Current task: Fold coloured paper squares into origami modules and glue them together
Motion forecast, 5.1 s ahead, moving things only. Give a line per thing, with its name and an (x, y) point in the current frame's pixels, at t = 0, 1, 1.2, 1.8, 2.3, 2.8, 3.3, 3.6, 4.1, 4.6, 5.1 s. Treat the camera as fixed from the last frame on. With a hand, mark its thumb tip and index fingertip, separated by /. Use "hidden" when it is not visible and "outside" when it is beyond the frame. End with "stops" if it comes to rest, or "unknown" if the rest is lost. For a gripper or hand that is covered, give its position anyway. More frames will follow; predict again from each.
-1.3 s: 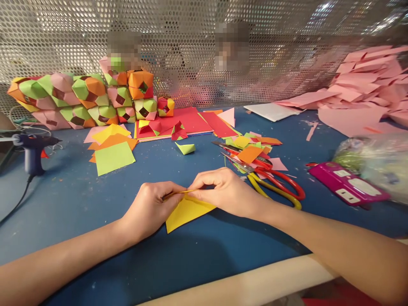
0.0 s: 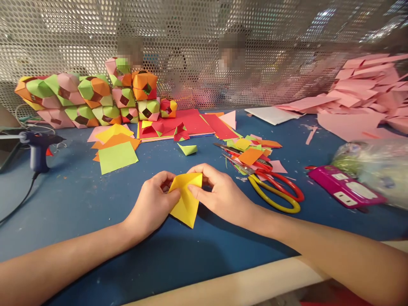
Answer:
yellow origami paper: (187, 198) (185, 194) (184, 194) (189, 202) (192, 201) (191, 199) (193, 204) (194, 207) (193, 208) (193, 202) (197, 202)
left hand: (180, 190)/(181, 188) (178, 187)/(172, 190) (178, 186)/(171, 190) (179, 189)/(172, 194) (183, 192)/(183, 189) (183, 184)/(182, 189) (184, 187)/(182, 196) (186, 187)/(185, 195) (184, 185)/(187, 195) (182, 183)/(183, 188) (184, 189)/(180, 194)
right hand: (190, 189)/(188, 180) (190, 181)/(193, 182) (193, 180)/(193, 185) (187, 183)/(188, 183) (189, 182)/(187, 186) (188, 182)/(189, 188) (190, 186)/(187, 190) (191, 185)/(191, 193) (191, 185)/(192, 193) (193, 183)/(195, 192) (195, 184)/(196, 192)

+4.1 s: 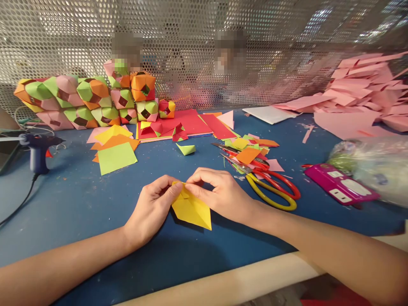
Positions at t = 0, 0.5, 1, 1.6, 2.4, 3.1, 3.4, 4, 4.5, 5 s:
yellow origami paper: (191, 207) (191, 201) (195, 201) (195, 198) (188, 195) (190, 198) stops
left hand: (182, 185)/(185, 194) (181, 183)/(182, 188) (182, 189)/(179, 194) (188, 189)/(178, 193) (190, 191)/(184, 195) (185, 186)/(193, 187) (184, 186)/(193, 185) (182, 188)/(192, 182) (188, 186)/(194, 183) (183, 187)/(192, 181)
right hand: (189, 185)/(190, 192) (191, 183)/(193, 192) (193, 183)/(194, 192) (194, 184)/(191, 189) (193, 186)/(193, 180) (198, 186)/(192, 190) (195, 185)/(189, 183) (195, 183)/(192, 184) (195, 184)/(194, 186) (195, 185)/(194, 187)

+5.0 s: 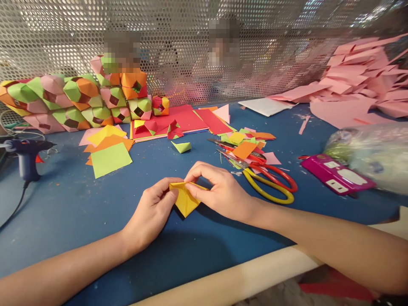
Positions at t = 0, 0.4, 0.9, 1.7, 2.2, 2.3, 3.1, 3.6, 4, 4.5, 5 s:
yellow origami paper: (186, 198) (186, 199) (187, 197) (180, 188) (182, 188) (180, 185) (182, 187) (185, 194) stops
left hand: (178, 188)/(188, 181) (182, 185)/(188, 181) (181, 186)/(188, 182) (172, 179)/(178, 179) (178, 179)/(183, 177) (175, 177)/(180, 174) (177, 181)/(183, 177) (181, 185)/(187, 180) (182, 186)/(188, 181) (179, 181)/(184, 176) (180, 185)/(186, 183)
right hand: (190, 185)/(189, 188) (190, 184)/(189, 187) (191, 183)/(188, 185) (188, 179)/(188, 185) (187, 181)/(187, 181) (187, 177)/(188, 181) (189, 177)/(188, 184) (185, 182)/(186, 184) stops

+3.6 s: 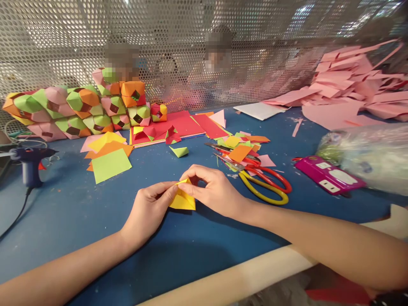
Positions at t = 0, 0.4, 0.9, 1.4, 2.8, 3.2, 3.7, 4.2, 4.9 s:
yellow origami paper: (183, 197) (183, 200) (181, 195) (181, 197) (180, 196) (179, 197) (176, 191) (179, 192) (177, 196)

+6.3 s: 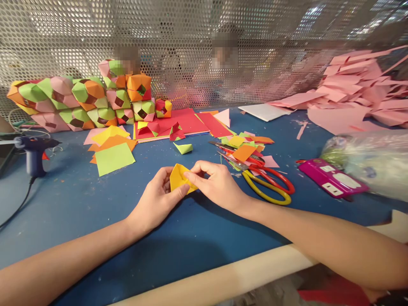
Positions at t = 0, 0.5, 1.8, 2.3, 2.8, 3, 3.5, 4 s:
yellow origami paper: (182, 179) (182, 187) (169, 176) (161, 176) (180, 186) (191, 167) (192, 164) (180, 189)
green folded origami module: (184, 148) (184, 148) (180, 153) (174, 170) (169, 174) (167, 171) (173, 181) (166, 175)
left hand: (187, 183)/(183, 175) (180, 185)/(180, 189) (170, 176)/(172, 177) (162, 172)/(162, 173) (177, 186)/(176, 180) (165, 173)/(163, 163) (170, 180)/(171, 174) (172, 180)/(173, 177)
right hand: (186, 175)/(192, 183) (186, 179)/(186, 183) (198, 169)/(190, 169) (187, 181)/(176, 182) (187, 178)/(185, 183) (195, 163)/(197, 169) (195, 159)/(195, 164) (186, 178)/(186, 178)

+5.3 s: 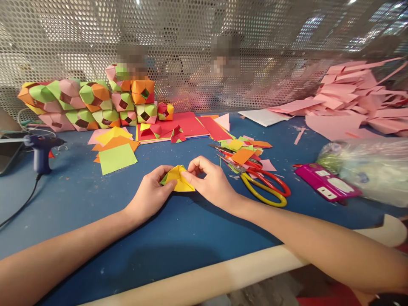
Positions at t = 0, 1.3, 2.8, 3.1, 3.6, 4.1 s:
yellow origami paper: (178, 179) (173, 180) (176, 183) (175, 187) (176, 189) (172, 185)
green folded origami module: (165, 178) (168, 169) (171, 174) (170, 178) (168, 180) (165, 173)
left hand: (175, 181)/(179, 173) (171, 179)/(176, 172) (170, 181)/(175, 178) (169, 185)/(174, 181) (170, 187)/(176, 182) (168, 183)/(172, 179)
right hand: (185, 173)/(191, 175) (186, 173)/(188, 178) (180, 181)/(185, 183) (179, 184)/(183, 187) (180, 186)/(187, 189) (177, 180)/(182, 185)

